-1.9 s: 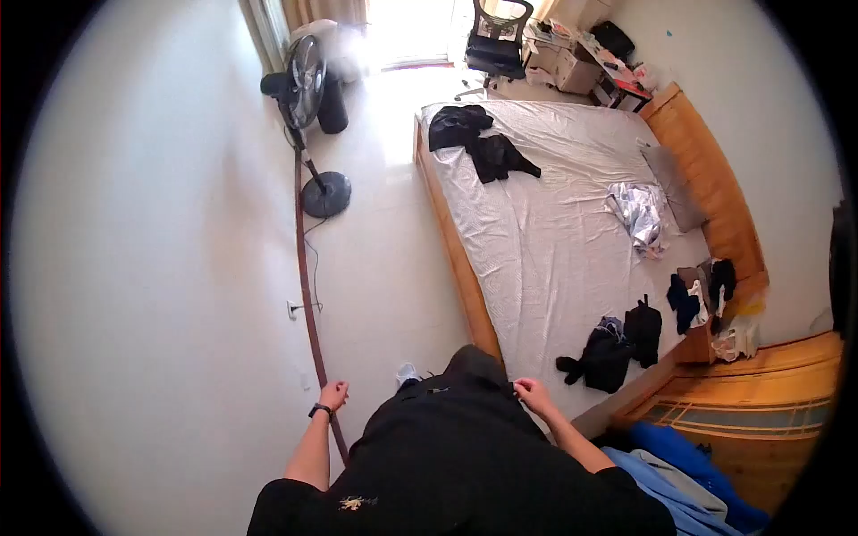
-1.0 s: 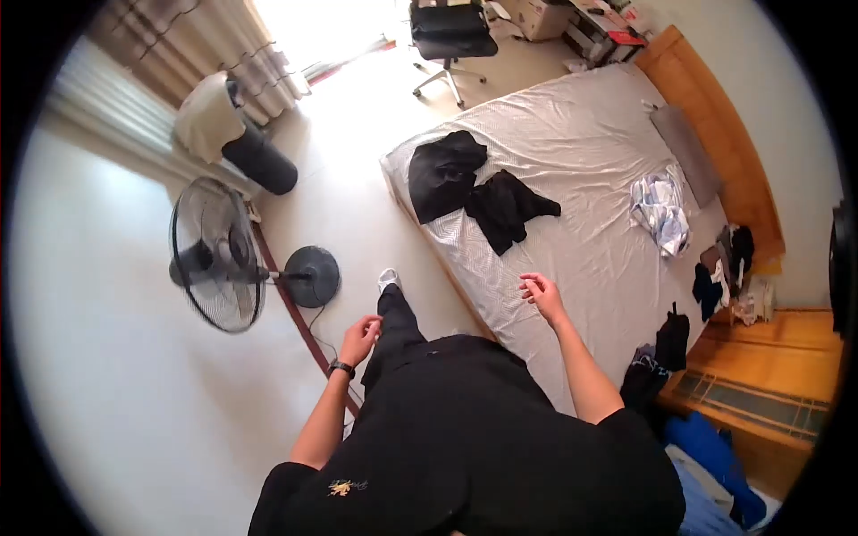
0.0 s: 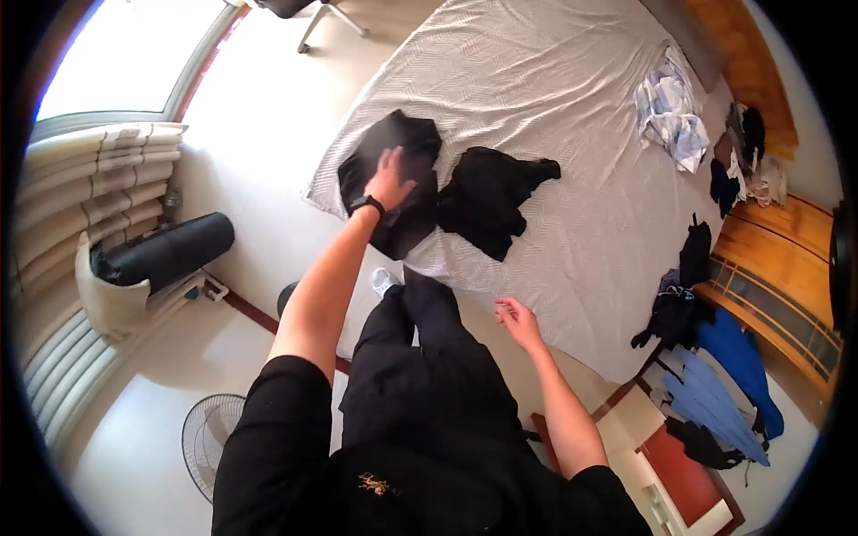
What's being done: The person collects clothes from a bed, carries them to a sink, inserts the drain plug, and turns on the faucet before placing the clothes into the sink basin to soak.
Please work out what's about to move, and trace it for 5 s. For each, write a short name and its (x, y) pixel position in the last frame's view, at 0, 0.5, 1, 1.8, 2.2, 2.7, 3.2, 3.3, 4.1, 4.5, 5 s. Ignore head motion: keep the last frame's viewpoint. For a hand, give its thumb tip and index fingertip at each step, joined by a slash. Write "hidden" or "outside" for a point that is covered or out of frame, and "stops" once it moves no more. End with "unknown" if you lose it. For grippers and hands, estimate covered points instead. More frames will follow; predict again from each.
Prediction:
dark gray garment: (394, 181) (396, 198) (375, 252) (91, 202) (71, 209) (56, 144) hidden hidden hidden hidden hidden
black garment with white print: (491, 197) (491, 197) (443, 250) (136, 222) (106, 229) (77, 162) (61, 109) hidden hidden hidden hidden
beige garment: (110, 297) (110, 297) (110, 297) (110, 297) (91, 299) hidden hidden hidden hidden hidden hidden
left hand: (410, 183)/(397, 146) (387, 258)/(381, 237) (369, 319)/(357, 284) (84, 272)/(64, 274) (79, 303)/(74, 296) unknown
right hand: (500, 311)/(497, 303) (481, 197)/(503, 162) (402, 296)/(388, 237) (78, 222)/(83, 210) (57, 214)/(59, 206) (46, 148)/(48, 145) unknown

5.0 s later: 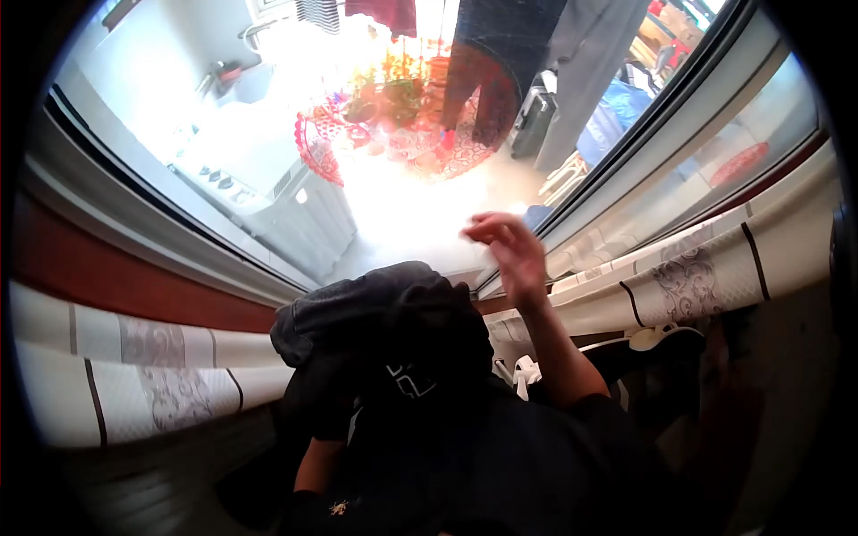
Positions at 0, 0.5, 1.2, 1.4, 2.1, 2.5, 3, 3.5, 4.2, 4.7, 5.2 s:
dark gray garment: (359, 306) (306, 279) (333, 339) (357, 370) (404, 408) (395, 392) (436, 396) (369, 329) (331, 281) (314, 291) (216, 338)
black garment with white print: (406, 368) (334, 351) (370, 389) (394, 411) (396, 427) (392, 412) (393, 398) (396, 367) (364, 325) hidden hidden
beige garment: hidden hidden (357, 302) (365, 342) (387, 392) (372, 384) (363, 385) (299, 333) hidden hidden hidden
plain black garment: hidden (415, 313) (390, 335) (390, 335) (390, 335) (391, 336) (435, 332) (391, 279) (317, 254) (299, 258) hidden
sliding glass door: (409, 114) (409, 114) (409, 114) (409, 114) (409, 114) (409, 114) (409, 114) (409, 114) (411, 113) (374, 101) (374, 101)
left hand: (375, 348)/(371, 329) (283, 316)/(278, 301) (323, 364)/(310, 351) (355, 393)/(339, 381) (395, 418)/(385, 406) (394, 411)/(383, 396) (420, 395)/(417, 367) (350, 343)/(352, 319) (317, 303)/(314, 273) (272, 308)/(273, 260) (192, 325)/(186, 295)
right hand: (489, 247)/(480, 223) (382, 347)/(374, 333) (410, 340)/(407, 333) (423, 352)/(421, 351) (387, 351)/(385, 347) (402, 371)/(403, 371) (407, 369)/(400, 371) (556, 204)/(554, 203) (595, 179)/(588, 180) (336, 242)/(322, 242) (207, 268)/(190, 272)

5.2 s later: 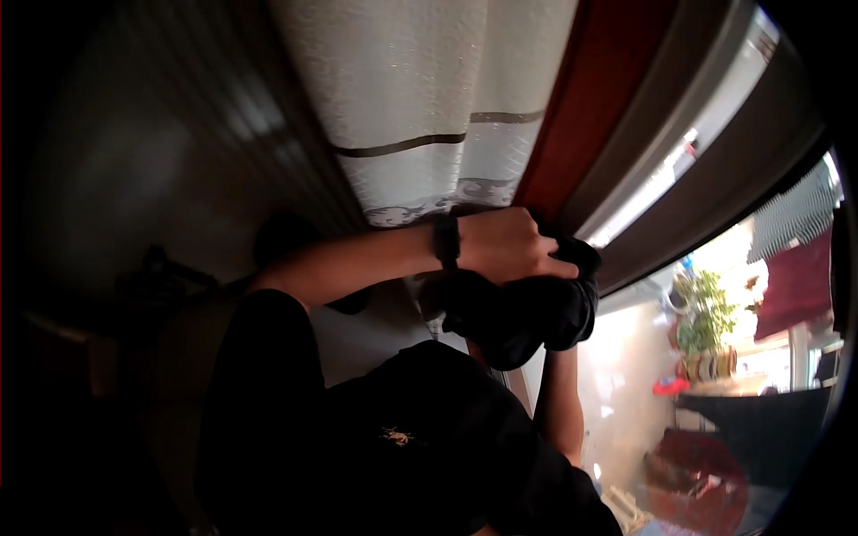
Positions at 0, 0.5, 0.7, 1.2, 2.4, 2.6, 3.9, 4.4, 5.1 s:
dark gray garment: (530, 311) (513, 314) (519, 316) (593, 365) (703, 385) (703, 388) (706, 404) (715, 412) (769, 335)
beige garment: hidden (416, 334) (477, 306) (588, 247) (767, 306) (775, 338) (766, 395) (780, 370) (777, 270)
plain black garment: hidden hidden hidden (599, 296) (727, 356) (727, 375) (720, 417) (734, 404) (774, 300)
sliding glass door: (711, 402) (697, 376) (707, 379) outside outside outside (588, 502) (698, 173) (698, 173)
left hand: (537, 277)/(569, 271) (511, 278)/(536, 283) (506, 276)/(530, 279) (588, 337)/(607, 321) (719, 357)/(731, 362) (724, 368)/(731, 373) (728, 392)/(733, 407) (735, 392)/(740, 407) (771, 319)/(780, 312)
right hand: (579, 264)/(571, 238) (616, 298)/(623, 280) (638, 331)/(644, 320) (642, 421)/(643, 410) (591, 440)/(587, 456) (589, 442)/(584, 456) (635, 395)/(629, 400) (658, 395)/(655, 399) (744, 343)/(754, 350)

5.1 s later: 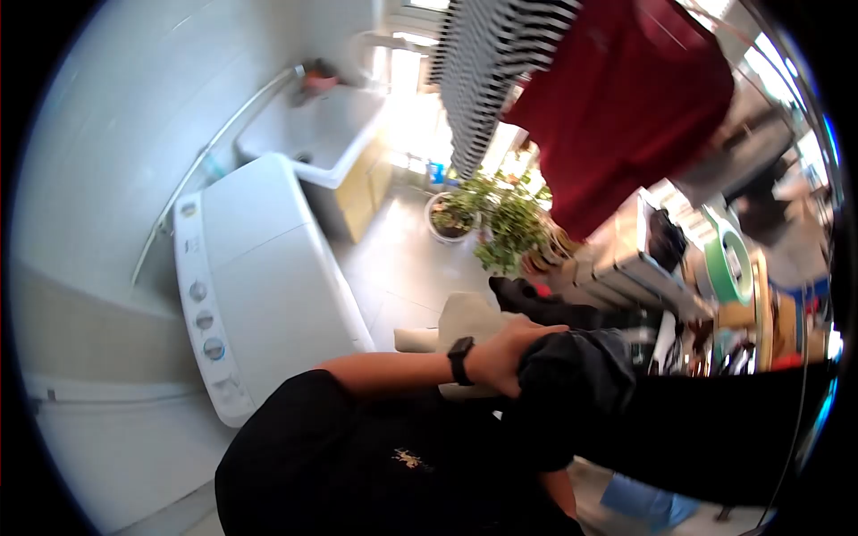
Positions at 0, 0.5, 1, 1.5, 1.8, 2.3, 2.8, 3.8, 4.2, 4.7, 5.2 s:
dark gray garment: (576, 373) (441, 209) (166, 179) (233, 228) (233, 218) stops
black garment with white print: hidden hidden (200, 238) (251, 225) (249, 204) stops
beige garment: (463, 332) (301, 208) (291, 133) (248, 179) (248, 145) (263, 45) stops
plain black garment: (543, 306) (346, 206) (246, 235) (194, 254) (194, 247) stops
left hand: (539, 404)/(575, 332) (422, 231)/(394, 189) (234, 176)/(202, 168) (228, 240)/(211, 241) (234, 236)/(207, 227) (282, 107)/(279, 108) (320, 113)/(319, 115) (308, 100)/(309, 103) (303, 103)/(308, 109) (299, 111)/(309, 107) (305, 106)/(310, 113)
right hand: (530, 385)/(575, 345) (389, 235)/(397, 176) (302, 143)/(282, 116) (359, 88)/(356, 89) (325, 92)/(323, 91) (306, 90)/(300, 83) (319, 103)/(313, 93) (307, 96)/(300, 97) (303, 128)/(299, 134) (306, 105)/(305, 110) (306, 112)/(301, 114)

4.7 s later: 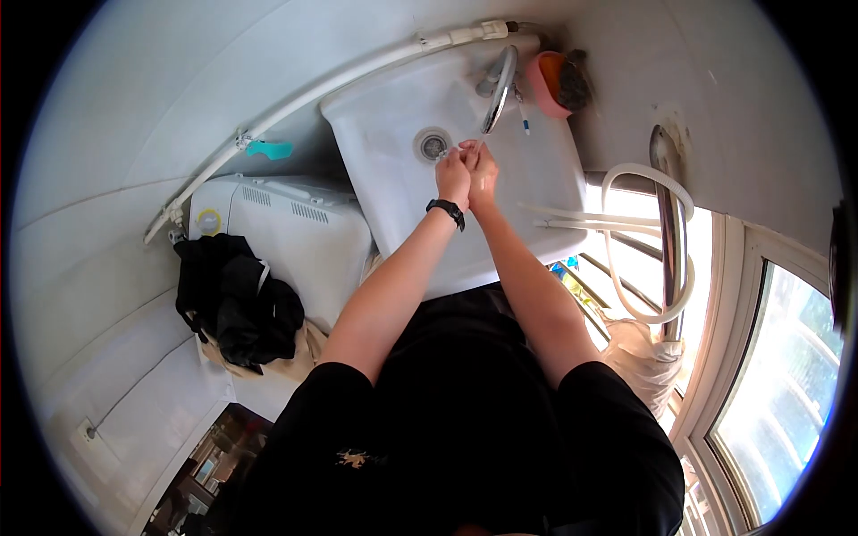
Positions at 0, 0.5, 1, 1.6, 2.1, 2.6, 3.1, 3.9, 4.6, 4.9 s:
round drain plug: hidden hidden hidden hidden (449, 181) (423, 199) (436, 211) (439, 222) (458, 170) (455, 166)
blue and white toothbrush: (524, 118) (524, 118) (518, 129) (509, 144) (512, 166) (512, 170) (518, 143) (525, 120) (529, 112) (529, 112)
left hand: (451, 148)/(475, 152) (470, 145)/(467, 166) (484, 185)/(481, 184) (473, 191)/(473, 184) (441, 181)/(436, 176) (420, 206)/(416, 197) (430, 213)/(426, 205) (433, 222)/(430, 213) (465, 177)/(447, 159) (451, 189)/(438, 165)
right hand: (473, 145)/(465, 146) (468, 144)/(456, 144) (513, 79)/(510, 72) (521, 132)/(525, 128) (463, 183)/(465, 176) (496, 177)/(510, 169) (515, 168)/(512, 154) (543, 125)/(539, 125) (472, 177)/(468, 168) (458, 165)/(458, 155)

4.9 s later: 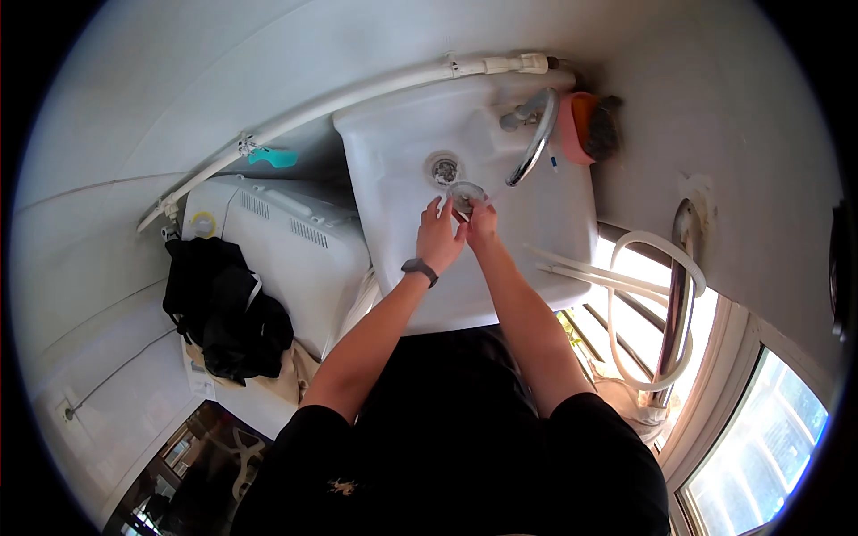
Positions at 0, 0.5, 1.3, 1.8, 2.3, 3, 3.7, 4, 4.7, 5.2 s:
dark gray garment: (244, 332) (244, 332) (244, 332) (244, 332) (244, 332) (244, 332) (214, 363) (207, 455) (551, 274) (539, 234)
plain black garment: (201, 275) (201, 275) (201, 275) (201, 275) (201, 275) (198, 295) (116, 364) (83, 393) (252, 325) (408, 246)
round drain plug: (466, 200) (436, 193) (441, 169) (441, 167) (440, 171) (440, 171) (440, 171) hidden hidden hidden
left hand: (461, 227)/(450, 200) (403, 274)/(403, 267) (395, 278)/(397, 272) (403, 285)/(406, 276) (418, 316)/(408, 285) (198, 355)/(182, 345) (80, 421)/(79, 402) unknown
right hand: (471, 199)/(471, 188) (441, 194)/(448, 184) (421, 201)/(435, 175) (425, 200)/(433, 174) (417, 199)/(427, 178) (393, 270)/(392, 258) (174, 395)/(148, 392) unknown

